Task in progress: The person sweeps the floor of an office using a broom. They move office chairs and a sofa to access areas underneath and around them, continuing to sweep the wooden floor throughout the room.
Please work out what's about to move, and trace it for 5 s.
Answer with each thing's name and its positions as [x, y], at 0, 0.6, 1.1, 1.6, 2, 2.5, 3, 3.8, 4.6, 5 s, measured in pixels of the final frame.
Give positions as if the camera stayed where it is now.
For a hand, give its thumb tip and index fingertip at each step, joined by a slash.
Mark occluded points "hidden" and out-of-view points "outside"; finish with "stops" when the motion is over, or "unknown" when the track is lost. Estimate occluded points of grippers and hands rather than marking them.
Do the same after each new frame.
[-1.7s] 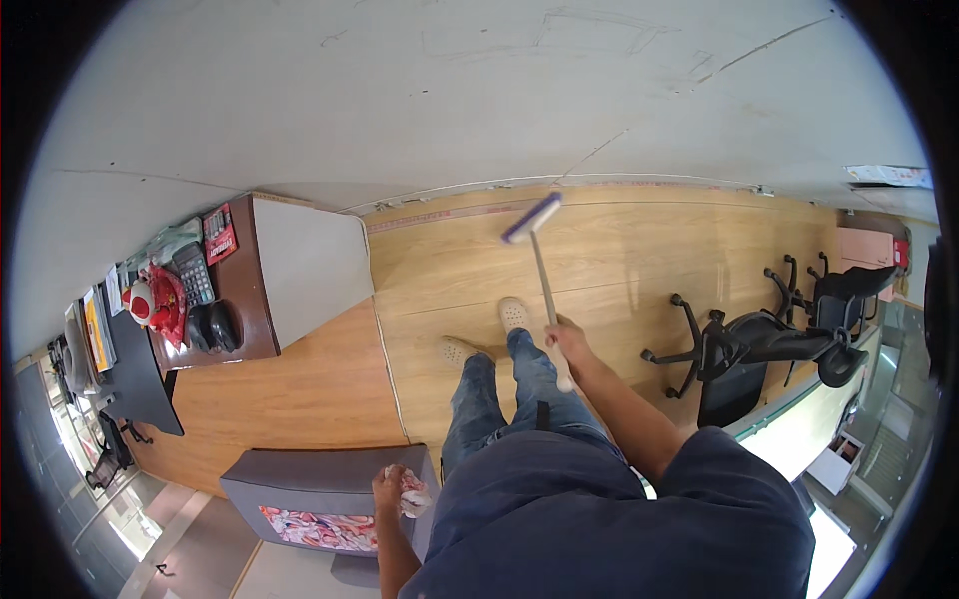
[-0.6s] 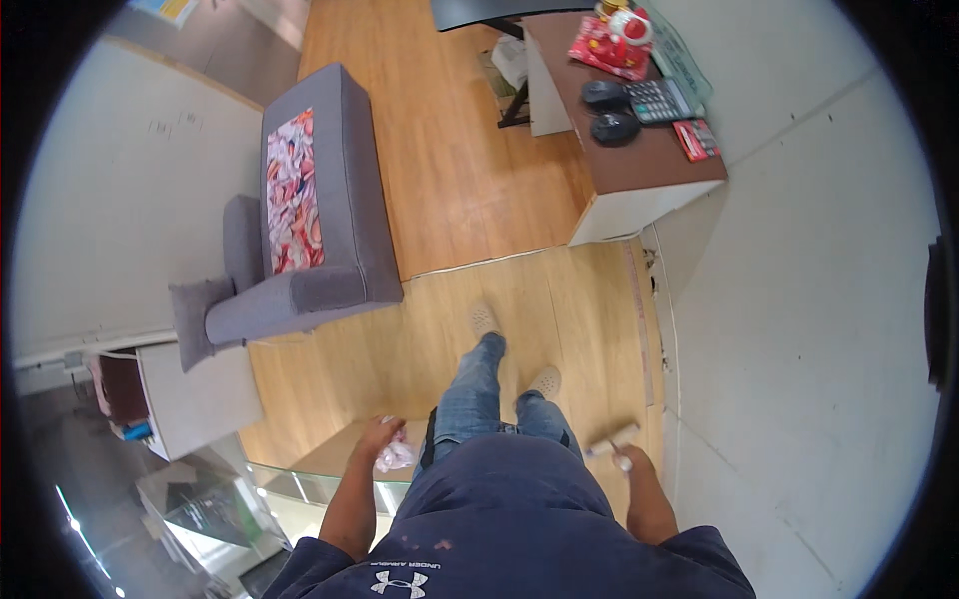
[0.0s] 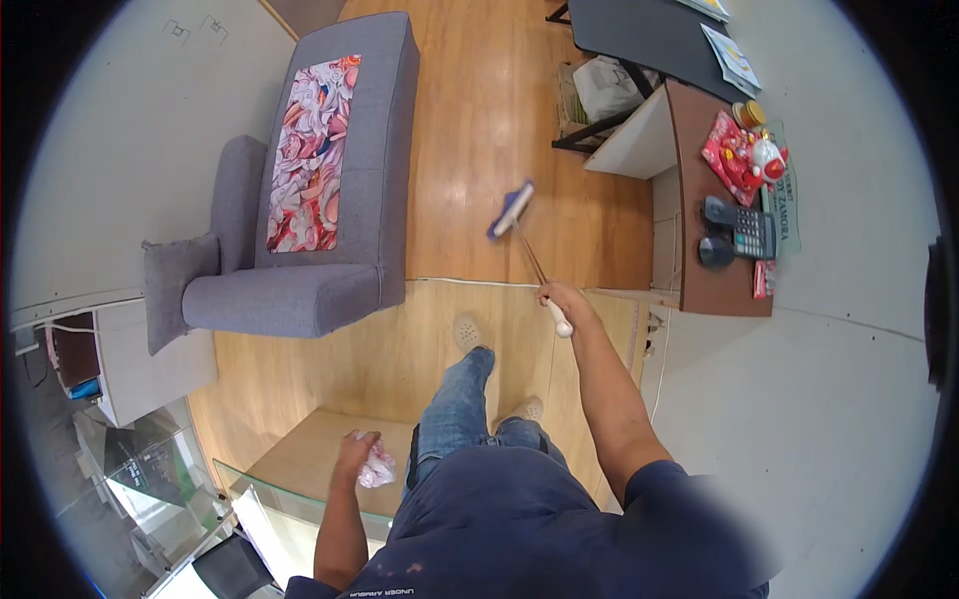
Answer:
blue-bristled broom: [530, 256] [631, 252] [537, 144] [504, 102] [462, 139] [439, 152] [469, 24] [542, 147] outside [555, 14]
crumpled pink and white rag: [375, 466] [366, 454] [402, 404] [402, 365] [411, 359] [383, 328] [388, 212] [334, 44] [300, 73] [323, 28]
left hand: [375, 435]/[375, 440] [362, 418]/[363, 424] [391, 369]/[393, 379] [391, 332]/[393, 340] [397, 333]/[402, 341] [364, 305]/[369, 314] [376, 193]/[379, 203] [340, 32]/[338, 43] [316, 60]/[314, 72] [330, 21]/[331, 28]
right hand: [536, 292]/[538, 293] [610, 294]/[615, 298] [512, 155]/[514, 157] [505, 126]/[508, 129] [525, 163]/[528, 167] [475, 150]/[475, 154] [487, 40]/[491, 41] [530, 154]/[531, 159] [459, 6]/[471, 13] [538, 21]/[538, 23]

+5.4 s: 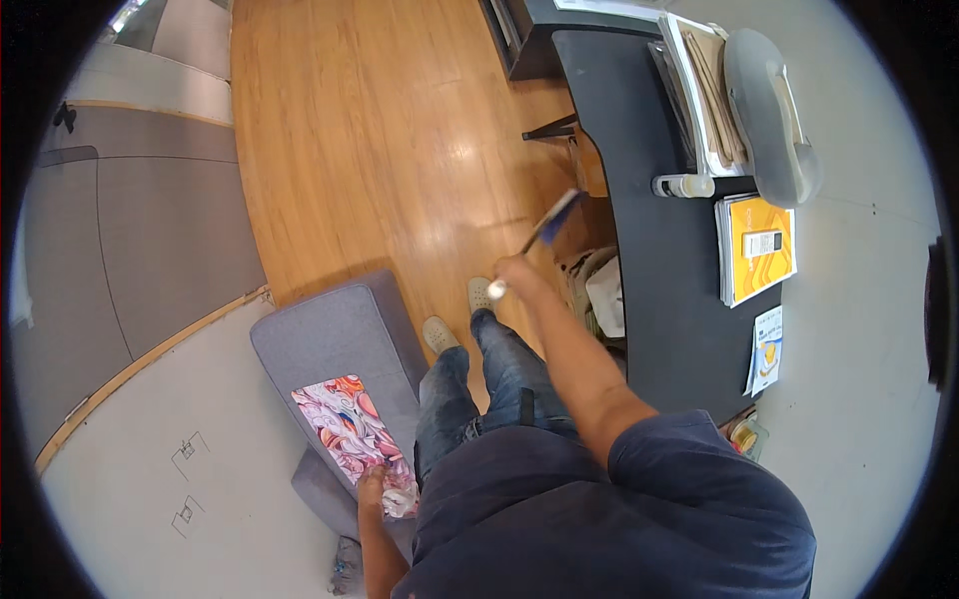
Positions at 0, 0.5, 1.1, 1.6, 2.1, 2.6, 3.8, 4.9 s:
blue-bristled broom: [529, 244] [540, 188] [496, 170] [433, 236] [358, 161] [595, 80] [451, 44] [481, 99]
crumpled pink and white rag: [396, 491] [377, 442] [343, 400] [334, 397] [338, 408] [287, 341] [298, 260] [271, 284]
left hand: [379, 462]/[385, 461] [370, 416]/[375, 416] [336, 370]/[342, 375] [324, 365]/[332, 369] [329, 373]/[337, 379] [275, 310]/[277, 319] [299, 223]/[305, 234] [265, 255]/[268, 263]
right hand: [505, 271]/[507, 275] [554, 272]/[562, 253] [531, 257]/[532, 231] [432, 262]/[435, 264] [379, 208]/[383, 210] [546, 96]/[547, 100] [455, 82]/[465, 85] [443, 133]/[441, 130]

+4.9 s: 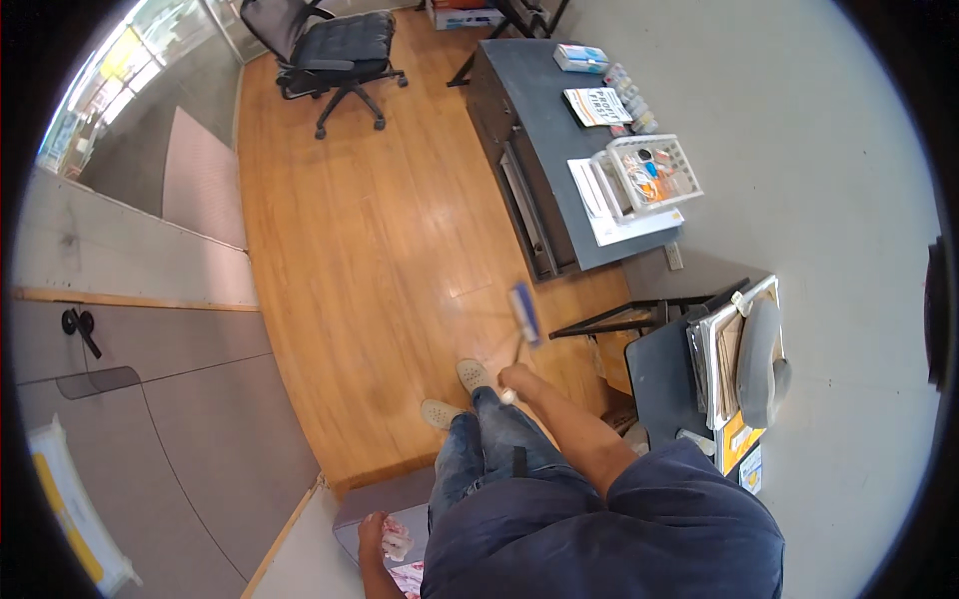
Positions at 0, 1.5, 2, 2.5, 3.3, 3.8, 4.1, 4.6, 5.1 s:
blue-bristled broom: [520, 344] [460, 132] [365, 207] [504, 201] [334, 310] [448, 389] [361, 299] [412, 448] [353, 398]
crumpled pink and white rag: [394, 539] [411, 444] [418, 402] [502, 450] [545, 459] [638, 374] [618, 386] [579, 444] [577, 446]
left hand: [378, 517]/[382, 522] [394, 411]/[403, 421] [404, 374]/[410, 387] [470, 436]/[480, 439] [514, 461]/[521, 457] [612, 388]/[617, 378] [589, 401]/[594, 393] [553, 455]/[554, 448] [558, 457]/[553, 450]
right hand: [493, 381]/[490, 378] [463, 169]/[461, 167] [409, 229]/[416, 236] [542, 210]/[547, 207] [396, 298]/[399, 294] [474, 361]/[469, 366] [384, 248]/[378, 255] [418, 396]/[415, 399] [371, 361]/[363, 359]

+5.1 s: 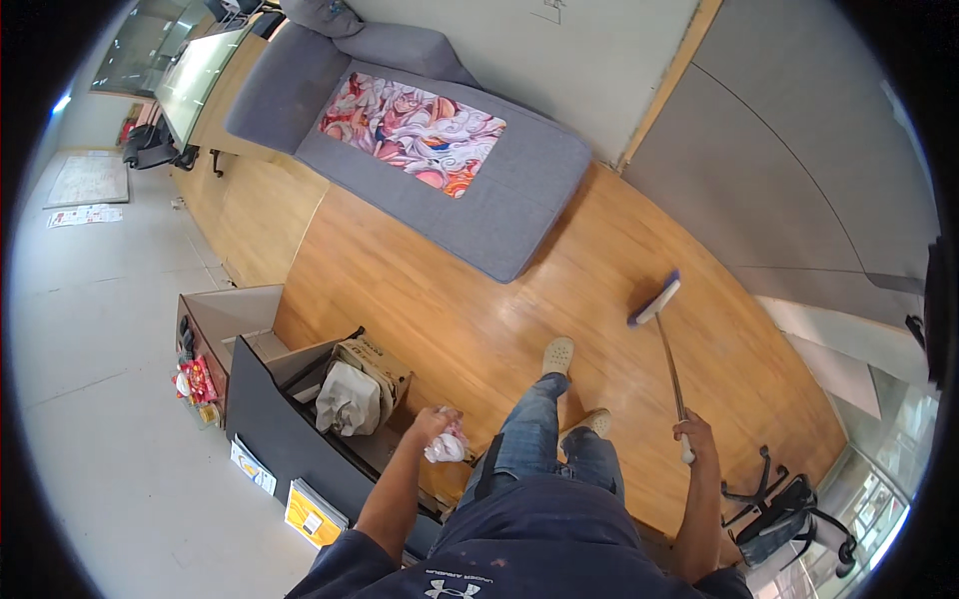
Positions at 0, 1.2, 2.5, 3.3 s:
blue-bristled broom: [670, 364] [644, 262] [705, 379] [736, 476]
crumpled pink and white rag: [445, 440] [450, 410] [593, 351] [675, 392]
left hand: [452, 418]/[458, 416] [469, 379]/[470, 381] [623, 331]/[612, 340] [699, 382]/[693, 381]
right hand: [674, 429]/[676, 409] [642, 309]/[642, 316] [686, 429]/[685, 421] [681, 528]/[686, 518]

